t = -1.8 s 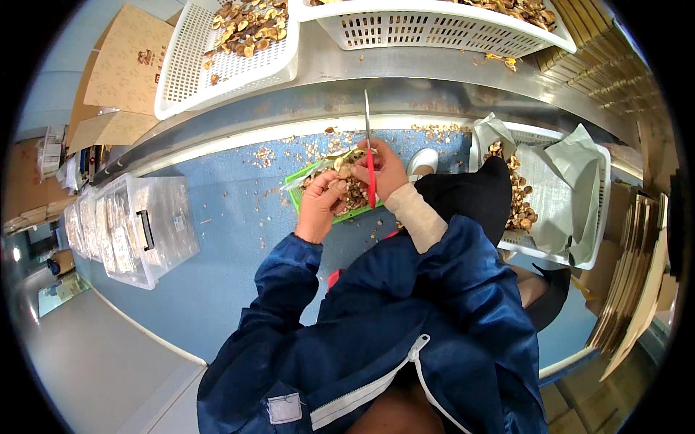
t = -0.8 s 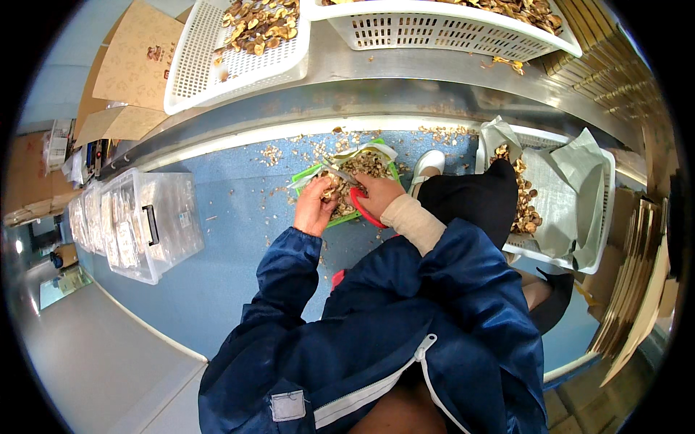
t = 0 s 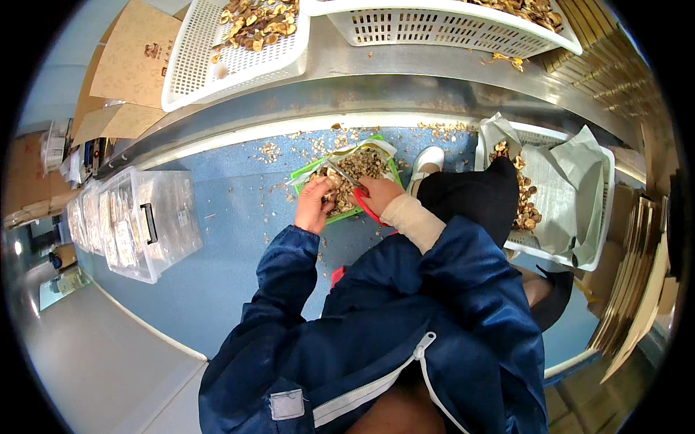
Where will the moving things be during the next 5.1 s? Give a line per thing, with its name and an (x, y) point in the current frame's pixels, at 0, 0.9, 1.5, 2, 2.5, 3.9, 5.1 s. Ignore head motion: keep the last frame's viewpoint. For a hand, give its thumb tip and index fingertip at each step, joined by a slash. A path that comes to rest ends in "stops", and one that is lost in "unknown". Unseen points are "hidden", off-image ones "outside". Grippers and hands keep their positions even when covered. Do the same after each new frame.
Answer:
red-handled scissors: (357, 189) (355, 188) (356, 188) (356, 189) (358, 187) (363, 167) (369, 159)
handful of dried mushrooms: (326, 189) (322, 177) (326, 183) (326, 183) (329, 185) (339, 184) (351, 182)
left hand: (328, 180)/(332, 180) (320, 172)/(321, 174) (331, 177)/(331, 179) (327, 179)/(330, 180) (331, 178)/(333, 181) (322, 170)/(336, 169) (339, 161)/(357, 164)
right hand: (352, 197)/(363, 183) (355, 193)/(360, 178) (356, 192)/(361, 180) (357, 195)/(360, 179) (356, 195)/(362, 176) (355, 176)/(357, 149) (358, 178)/(358, 157)

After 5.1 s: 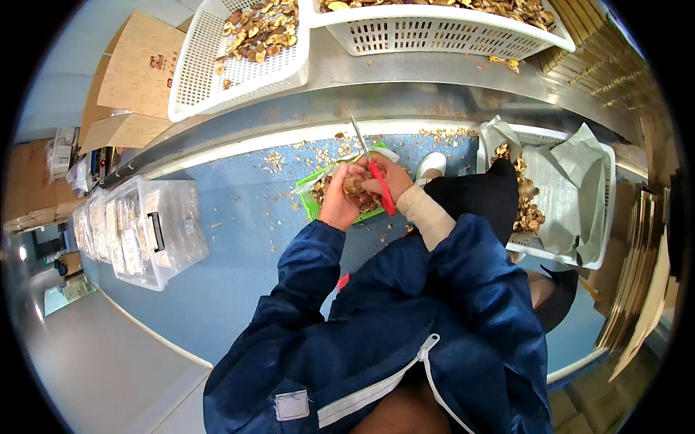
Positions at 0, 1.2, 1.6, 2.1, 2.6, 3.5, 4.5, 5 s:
red-handled scissors: (372, 165) (460, 148) (456, 148) (454, 146) (457, 148) (494, 150) (465, 142) (449, 143)
left hand: (343, 167)/(361, 170) (382, 177)/(376, 173) (363, 189)/(363, 188) (377, 202)/(378, 195) (372, 199)/(372, 194) (406, 238)/(410, 236) (324, 155)/(325, 145) (340, 148)/(339, 143)
right hand: (362, 184)/(362, 164) (441, 159)/(446, 143) (440, 154)/(443, 140) (438, 154)/(441, 140) (441, 152)/(443, 141) (477, 156)/(482, 142) (446, 156)/(449, 138) (429, 154)/(433, 137)

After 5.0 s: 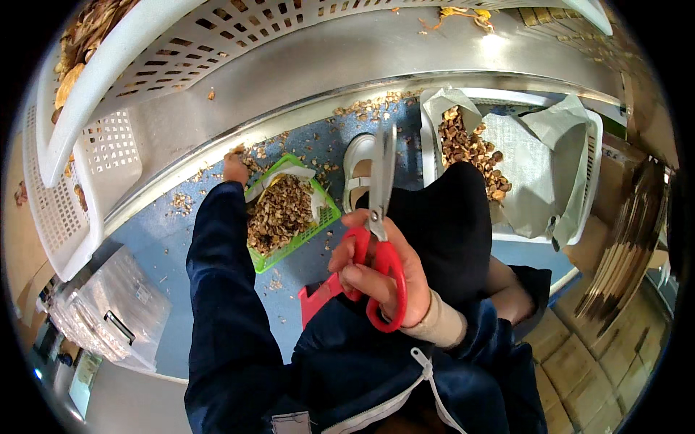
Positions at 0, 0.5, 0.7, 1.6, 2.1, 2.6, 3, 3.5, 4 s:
red-handled scissors: (376, 230) (320, 232) (310, 227) (300, 296) (297, 293) (288, 301) (323, 302) (346, 287) (344, 298)
small brown dried mushroom: (238, 150) (232, 223) hidden hidden hidden hidden hidden hidden hidden
left hand: (238, 163)/(235, 157) (258, 263)/(254, 254) (261, 292)/(259, 278) (242, 294)/(236, 276) (251, 295)/(244, 280) (247, 272)/(253, 257) (311, 144)/(313, 137) (323, 128)/(325, 112) (329, 132)/(317, 126)
right hand: (347, 275)/(345, 221) (294, 262)/(299, 217) (287, 258)/(291, 213) (301, 311)/(291, 278) (297, 309)/(290, 274) (292, 311)/(281, 285) (317, 335)/(310, 288) (348, 330)/(334, 266) (346, 338)/(326, 276)

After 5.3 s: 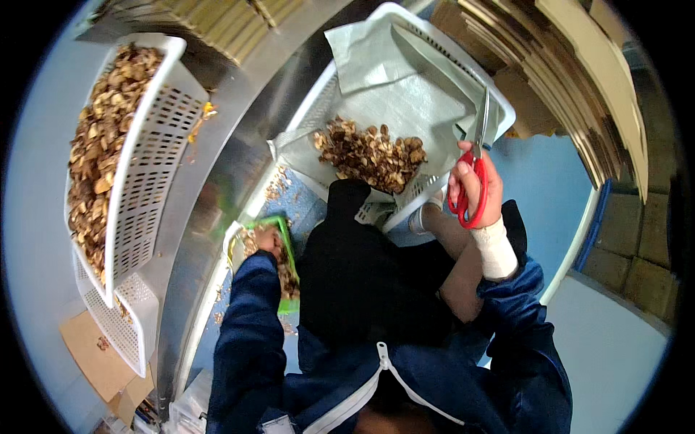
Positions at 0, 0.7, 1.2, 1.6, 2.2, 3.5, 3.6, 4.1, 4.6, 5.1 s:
red-handled scissors: (476, 161) (471, 137) (417, 155) (350, 179) (344, 167) (341, 170) (342, 168) (342, 169) (335, 182) (323, 201)
few dried mushroom caps: hidden (340, 153) (318, 151) (287, 175) (326, 186) (320, 191) (319, 190) (326, 200) (293, 188) (292, 190)
left hand: (278, 232)/(265, 224) (344, 166)/(348, 157) (316, 156)/(317, 144) (278, 181)/(285, 161) (329, 195)/(328, 176) (319, 195)/(303, 171) (327, 199)/(312, 174) (326, 202)/(327, 186) (287, 191)/(293, 180) (285, 192)/(288, 185)
right hand: (463, 166)/(461, 146) (459, 144)/(455, 132) (405, 165)/(404, 148) (339, 198)/(347, 161) (341, 188)/(338, 152) (329, 193)/(333, 157) (332, 191)/(334, 155) (337, 192)/(334, 160) (326, 206)/(328, 168) (320, 220)/(320, 185)

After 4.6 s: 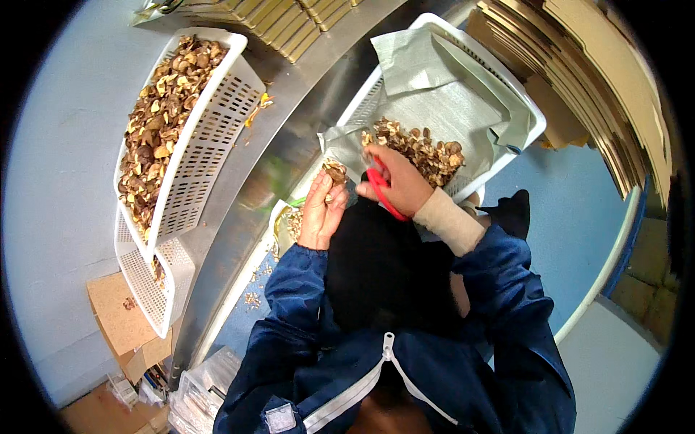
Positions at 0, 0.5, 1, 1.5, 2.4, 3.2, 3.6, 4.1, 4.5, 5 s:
red-handled scissors: (372, 171) (361, 188) (393, 161) (500, 131) (437, 162) (402, 177) (477, 142) (502, 131) (480, 145) (396, 175)
few dried mushroom caps: (335, 175) (334, 177) (322, 190) hidden hidden hidden hidden hidden hidden hidden
bunch of dried shiitake mushrooms: hidden hidden hidden hidden (370, 140) (381, 167) (359, 165) (371, 139) (374, 142) (357, 155)
left hand: (329, 177)/(336, 168) (328, 178)/(330, 172) (305, 183)/(321, 174) (386, 158)/(384, 145) (368, 136)/(371, 132) (382, 156)/(377, 157) (362, 162)/(364, 153) (382, 139)/(374, 133) (373, 134)/(377, 133) (352, 148)/(362, 145)
right hand: (363, 192)/(367, 159) (357, 205)/(359, 175) (382, 174)/(388, 153) (489, 138)/(482, 126) (423, 173)/(433, 142) (397, 187)/(410, 170) (464, 147)/(461, 140) (491, 144)/(485, 135) (467, 156)/(465, 142) (383, 192)/(400, 156)

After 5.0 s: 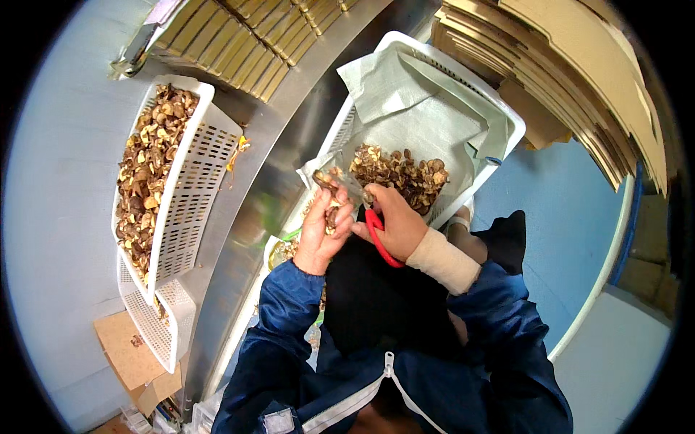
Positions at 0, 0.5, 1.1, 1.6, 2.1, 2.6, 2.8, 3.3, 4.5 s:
red-handled scissors: (369, 210) (376, 208) (380, 204) (389, 206) (390, 208) (393, 211) (391, 214) (387, 215) (375, 226)
bunch of dried shiitake mushrooms: (329, 195) (353, 202) (356, 202) (362, 203) (363, 207) (363, 207) (365, 208) (354, 209) (342, 225)
left hand: (322, 190)/(333, 184) (347, 194)/(355, 190) (354, 195)/(362, 186) (358, 192)/(365, 188) (361, 193)/(371, 190) (361, 197)/(371, 193) (362, 201)/(370, 200) (351, 201)/(360, 197) (347, 208)/(349, 205)
right hand: (357, 229)/(372, 190) (362, 223)/(372, 187) (369, 221)/(375, 188) (382, 219)/(387, 199) (377, 220)/(377, 199) (379, 223)/(374, 208) (377, 224)/(379, 208) (375, 228)/(376, 218) (371, 238)/(377, 218)

